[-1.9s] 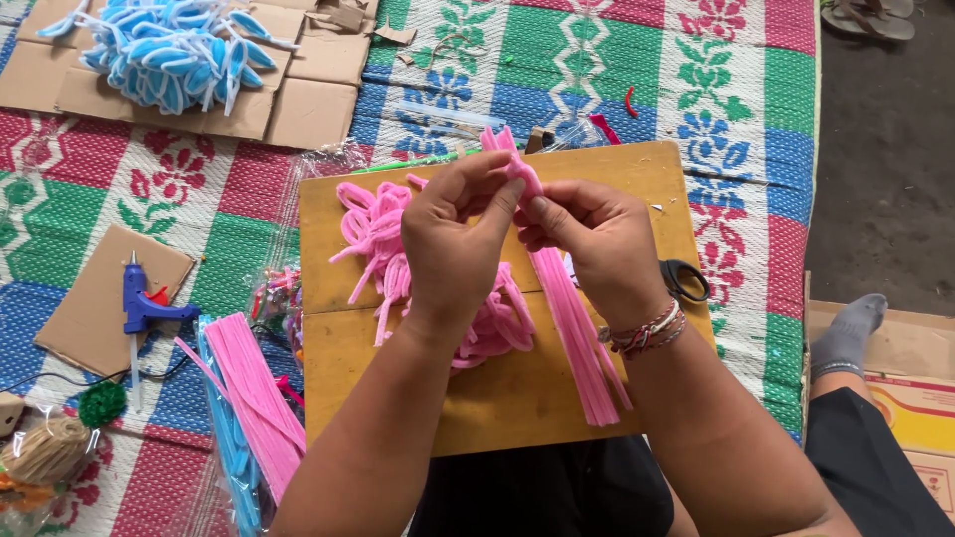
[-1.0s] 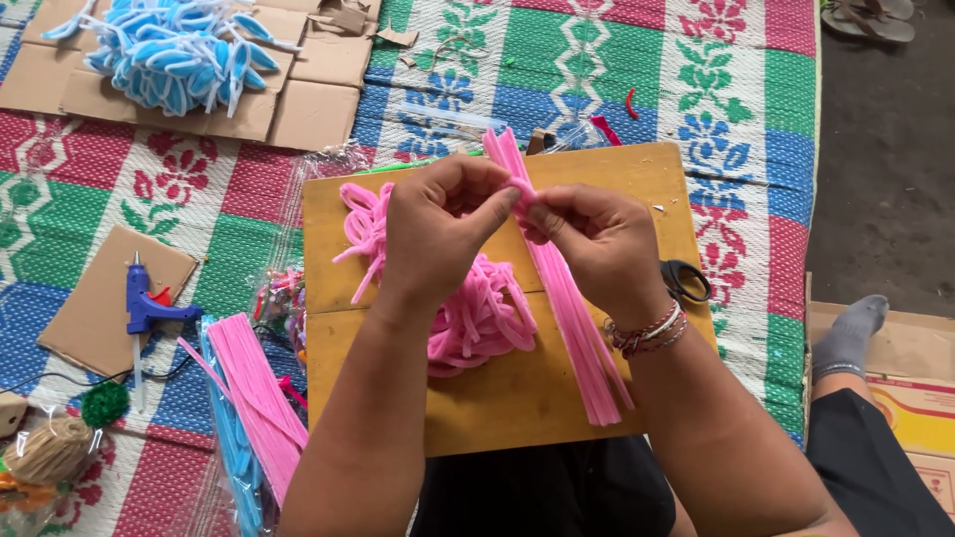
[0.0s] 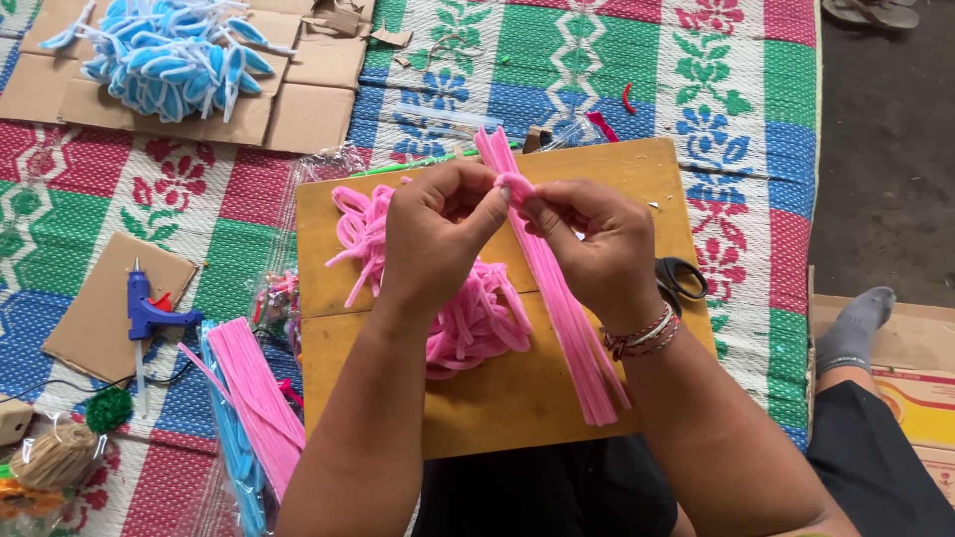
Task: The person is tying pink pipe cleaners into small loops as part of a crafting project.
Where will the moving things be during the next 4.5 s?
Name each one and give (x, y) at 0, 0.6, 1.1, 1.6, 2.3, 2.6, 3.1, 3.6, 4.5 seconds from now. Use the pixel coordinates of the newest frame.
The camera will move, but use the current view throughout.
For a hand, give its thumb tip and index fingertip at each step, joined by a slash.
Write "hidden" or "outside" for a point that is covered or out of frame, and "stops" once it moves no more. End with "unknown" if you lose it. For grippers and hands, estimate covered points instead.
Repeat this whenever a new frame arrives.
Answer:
pink pipe cleaner: (513, 188) (503, 193) (520, 200) (512, 211) (516, 202) (514, 193) (503, 189) (495, 184) (520, 191)
left hand: (506, 196)/(507, 190) (503, 193)/(505, 195) (503, 192)/(512, 201) (500, 207)/(513, 207) (504, 184)/(501, 191) (524, 186)/(522, 190) (499, 173)/(501, 180) (489, 170)/(491, 177) (515, 185)/(516, 186)
right hand: (531, 195)/(532, 191) (524, 206)/(517, 202) (528, 203)/(524, 197) (522, 207)/(521, 214) (527, 212)/(518, 206) (528, 209)/(528, 202) (524, 215)/(523, 203) (519, 237)/(514, 212) (520, 214)/(533, 199)

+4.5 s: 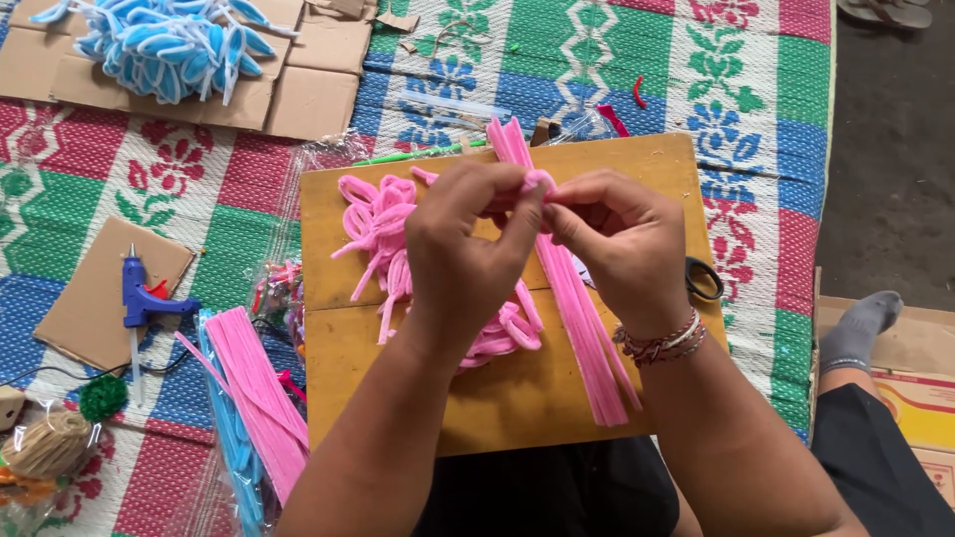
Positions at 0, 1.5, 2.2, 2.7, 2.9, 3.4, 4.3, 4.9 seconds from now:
pink pipe cleaner: (540, 186) (548, 187) (544, 195) (526, 192) (533, 185) (551, 219) (545, 229) (543, 213)
left hand: (538, 180)/(539, 181) (538, 183)/(544, 178) (539, 177)/(543, 171) (515, 167)/(528, 177) (534, 179)/(539, 194) (549, 199)/(553, 216) (545, 216)/(545, 245) (545, 203)/(547, 207)
right hand: (537, 210)/(550, 195) (553, 213)/(550, 203) (557, 219)/(547, 214) (545, 235)/(540, 238) (555, 213)/(552, 205) (562, 213)/(551, 219) (557, 228)/(547, 235) (550, 217)/(548, 217)

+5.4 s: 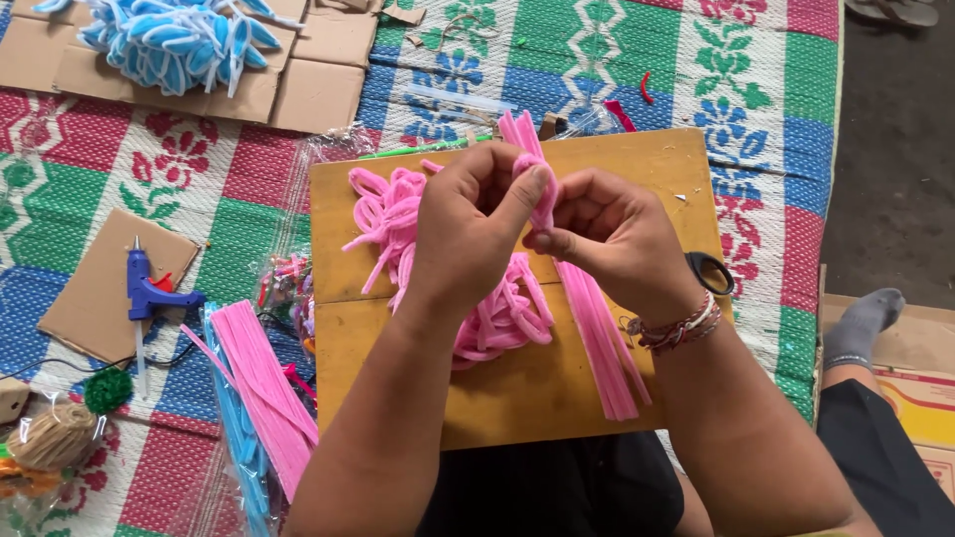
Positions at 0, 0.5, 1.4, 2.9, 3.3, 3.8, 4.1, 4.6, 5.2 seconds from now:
pink pipe cleaner: (540, 191) (535, 192) (545, 180) (547, 179) (553, 183) (570, 175) (570, 175) (570, 175) (548, 189)
left hand: (537, 171)/(540, 180) (530, 162)/(538, 181) (544, 180)/(544, 186) (534, 171)/(534, 167) (548, 180)/(549, 168) (553, 195)/(566, 169) (557, 198)/(564, 167) (548, 198)/(561, 168) (528, 174)/(533, 175)
right hand: (532, 240)/(539, 199) (537, 230)/(532, 203) (547, 204)/(543, 183) (536, 215)/(553, 184) (539, 211)/(539, 219) (561, 203)/(557, 213) (566, 199)/(557, 210) (557, 205)/(551, 211) (534, 221)/(537, 235)

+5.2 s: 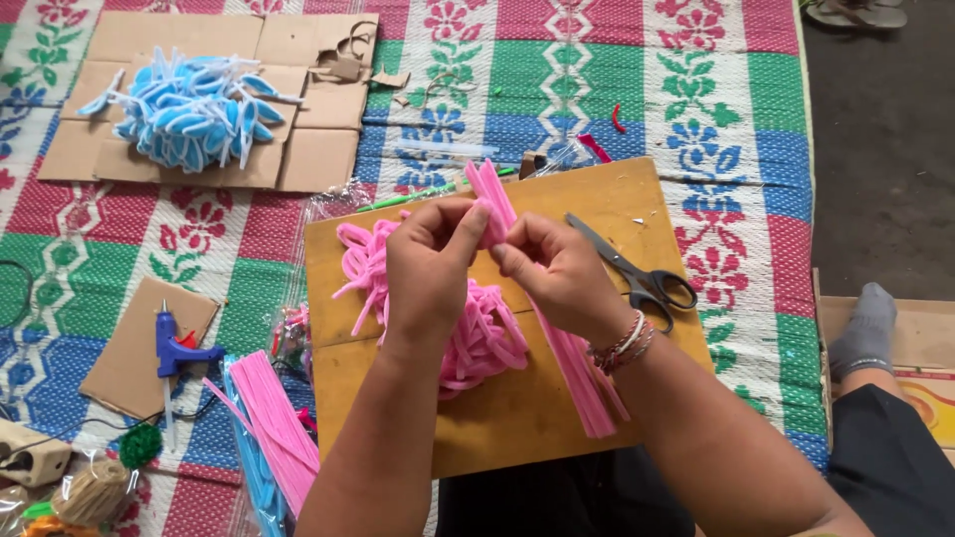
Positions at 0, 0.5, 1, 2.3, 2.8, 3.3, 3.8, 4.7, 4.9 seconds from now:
pink pipe cleaner: (491, 224) (487, 239) (423, 214) stops
pink pipe cleaner: hidden hidden hidden (488, 178) (483, 222) (513, 214) (513, 224) (505, 209) (504, 210)
left hand: (481, 212)/(486, 212) (480, 207)/(481, 205) (299, 211)/(282, 179) (482, 187)/(508, 187) (462, 195)/(457, 183) (506, 231)/(505, 214) (511, 234)/(513, 224) (506, 217)/(501, 202) (505, 217)/(499, 210)
right hand: (494, 252)/(500, 263) (480, 267)/(474, 263) (538, 212)/(537, 201) (504, 217)/(497, 202) (488, 242)/(477, 209) (527, 204)/(521, 198) (521, 208)/(518, 208) (516, 217)/(508, 196) (517, 224)/(517, 199)

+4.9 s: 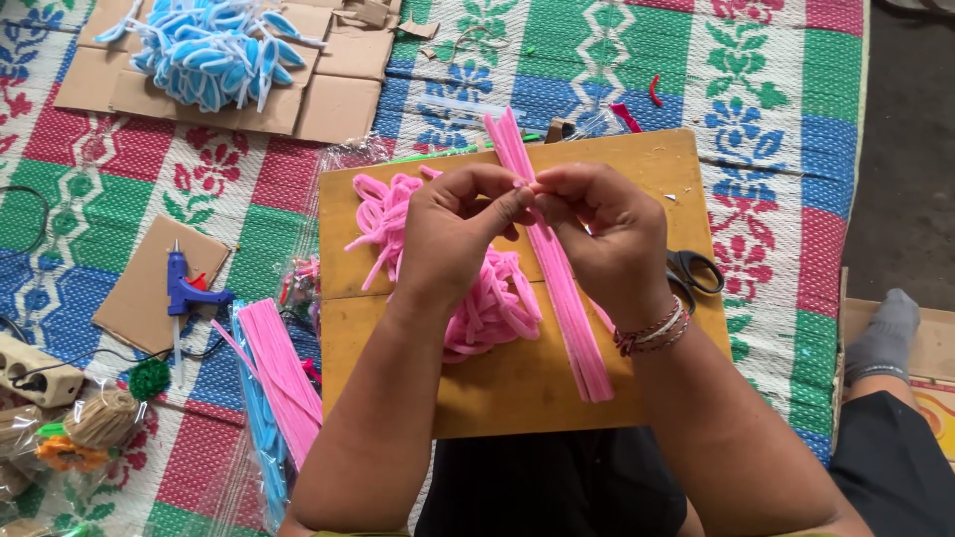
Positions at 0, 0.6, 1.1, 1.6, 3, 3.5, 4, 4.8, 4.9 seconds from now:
pink pipe cleaner: (527, 186) (533, 199) (540, 206) (543, 191) (535, 191) (533, 196) (531, 193) stops
left hand: (527, 193)/(522, 185) (529, 211)/(529, 199) (529, 222)/(536, 212) (548, 213)/(543, 199) (531, 208)/(547, 201) (527, 213)/(549, 217) (531, 206)/(533, 198) (504, 187)/(512, 175) (509, 186)/(514, 173)
right hand: (539, 203)/(542, 175) (555, 200)/(534, 201) (547, 194)/(553, 195) (549, 197)/(551, 192) (549, 198)/(548, 193) (551, 202)/(539, 195) (556, 202)/(545, 187) (542, 207)/(540, 193) (547, 202)/(543, 195)

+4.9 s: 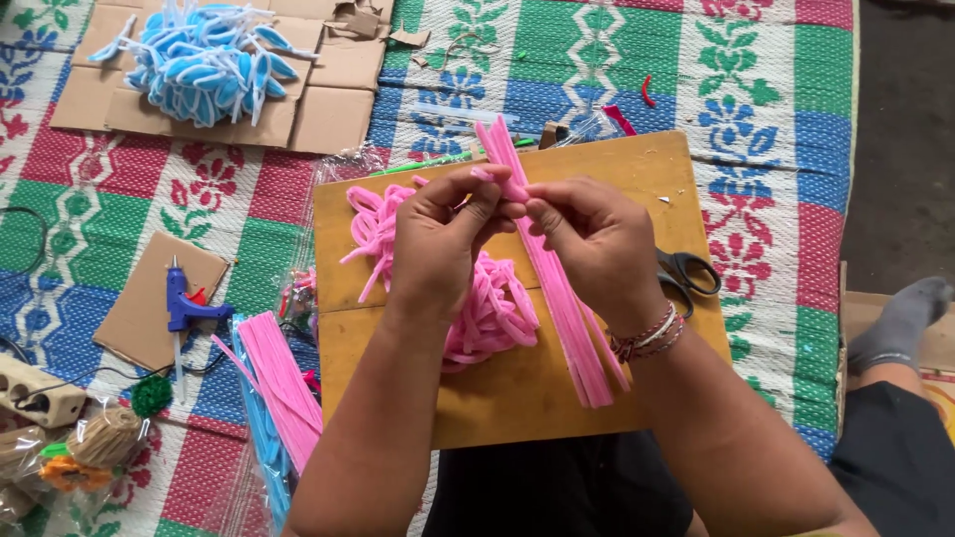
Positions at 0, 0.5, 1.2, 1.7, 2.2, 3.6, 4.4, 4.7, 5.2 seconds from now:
pink pipe cleaner: (512, 189) (540, 200) (538, 199) (531, 200) (520, 190) (530, 192) (535, 213) (530, 211) (529, 208)
left hand: (496, 185)/(500, 172) (529, 214)/(533, 206) (533, 213)/(536, 209) (533, 213)/(537, 204) (529, 196)/(516, 181) (526, 200)/(534, 181) (535, 214)/(532, 203) (522, 201)/(521, 192) (519, 215)/(526, 202)
right hand: (534, 200)/(530, 192) (549, 181)/(553, 188) (547, 191)/(547, 192) (539, 199)/(540, 195) (543, 201)/(536, 193) (548, 196)/(544, 190) (543, 206)/(535, 208) (548, 205)/(535, 205) (536, 206)/(538, 208)

